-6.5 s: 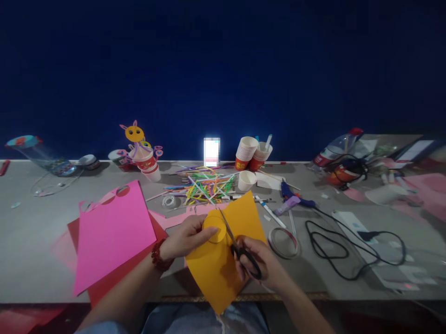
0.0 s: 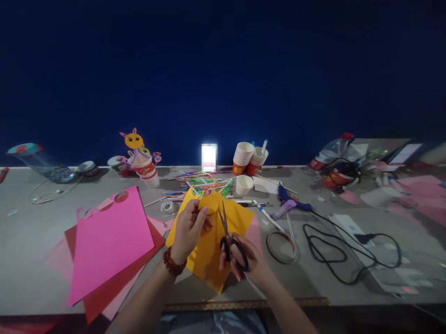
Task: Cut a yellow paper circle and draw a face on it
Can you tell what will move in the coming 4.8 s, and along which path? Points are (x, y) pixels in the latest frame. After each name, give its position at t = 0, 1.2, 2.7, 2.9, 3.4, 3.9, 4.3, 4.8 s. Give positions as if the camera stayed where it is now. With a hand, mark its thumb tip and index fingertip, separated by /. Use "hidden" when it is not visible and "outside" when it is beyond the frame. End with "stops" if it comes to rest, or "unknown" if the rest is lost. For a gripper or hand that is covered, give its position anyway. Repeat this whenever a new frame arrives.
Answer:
yellow paper circle: (208, 205) (214, 215) (214, 217) stops
left hand: (207, 207)/(207, 209) (215, 212)/(212, 217) (214, 214)/(214, 220) (215, 214)/(215, 220) (214, 215)/(213, 222) (213, 215)/(211, 222) (213, 216)/(212, 224) (214, 216)/(215, 221)
right hand: (228, 241)/(226, 249) (230, 245)/(230, 248) (229, 247)/(231, 250) (231, 247)/(232, 250) (232, 247)/(232, 251) (232, 247)/(234, 250) (234, 247)/(235, 252) (235, 249)/(237, 253)

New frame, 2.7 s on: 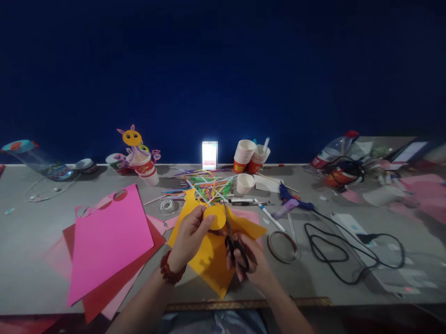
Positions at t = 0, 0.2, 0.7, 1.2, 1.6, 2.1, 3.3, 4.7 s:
yellow paper circle: (215, 217) (215, 217) (216, 218) (216, 219) (216, 219) (216, 220) (215, 222) (218, 225)
right hand: (230, 248)/(232, 250) (232, 247)/(233, 250) (233, 247)/(233, 251) (234, 248)/(235, 250) (235, 248)/(236, 252) (237, 249)/(238, 253) (235, 255)/(236, 256) (236, 257)/(239, 256)

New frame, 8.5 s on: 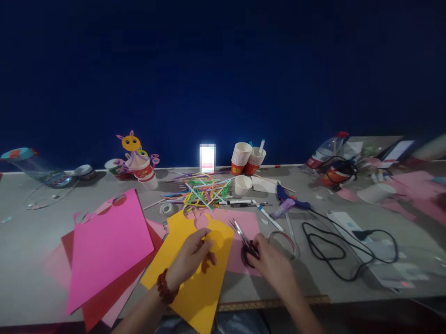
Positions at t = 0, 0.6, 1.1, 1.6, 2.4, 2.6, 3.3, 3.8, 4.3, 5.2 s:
yellow paper sheet: (192, 267) (192, 267) (189, 265) (109, 257) stops
yellow paper circle: (213, 241) (215, 263) (217, 260) (225, 245) (213, 238) stops
black-handled scissors: (245, 241) (233, 227) stops
white marker with blue tip: (269, 217) (269, 217) (269, 217) (269, 217) (269, 217) (269, 217) (269, 218) (286, 224) (244, 244) (237, 230)
left hand: (214, 238)/(214, 239) (172, 235)/(170, 228) (164, 239)/(160, 220) (91, 238)/(82, 236) (206, 265)/(215, 244) (206, 264)/(214, 244) (207, 267)/(213, 245) (210, 265)/(215, 243) (221, 254)/(218, 257) (193, 249)/(204, 244)
right hand: (251, 252)/(254, 249) (221, 252)/(223, 260) (225, 251)/(225, 258) (231, 240)/(229, 234) (252, 228)/(247, 223) (275, 222)/(274, 217) (278, 225)/(278, 226) (293, 227)/(295, 227) (224, 239)/(227, 254) (222, 228)/(224, 232)

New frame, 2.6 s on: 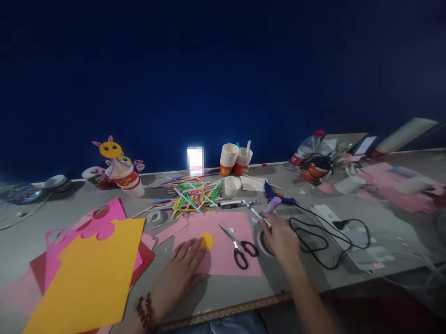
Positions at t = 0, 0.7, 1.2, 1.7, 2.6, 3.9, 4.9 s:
white marker with blue tip: (259, 215) (259, 217) (274, 223) (235, 247) (228, 233) (216, 236) (215, 237)
left hand: (199, 270)/(207, 248) (201, 273)/(206, 250) (203, 271)/(207, 248) (214, 259)/(211, 262) (186, 256)/(197, 250) (196, 261)/(202, 252) (195, 261)/(202, 251)
right hand: (265, 220)/(263, 216) (267, 222)/(268, 223) (281, 225)/(283, 224) (215, 245)/(220, 259) (213, 233)/(216, 235) (208, 236)/(210, 242) (209, 238)/(210, 243)

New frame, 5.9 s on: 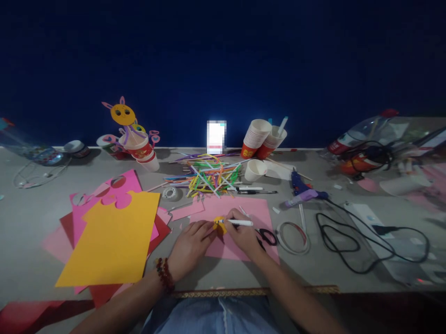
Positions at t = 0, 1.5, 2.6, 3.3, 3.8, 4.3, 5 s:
white marker with blue tip: (237, 222) (236, 223) (236, 222) (248, 216) (249, 223) (245, 226) (244, 225)
right hand: (227, 219)/(229, 226) (226, 221)/(228, 227) (226, 220)/(228, 226) (236, 212)/(237, 215) (237, 220)/(237, 224) (234, 222)/(234, 227) (233, 221)/(234, 228)

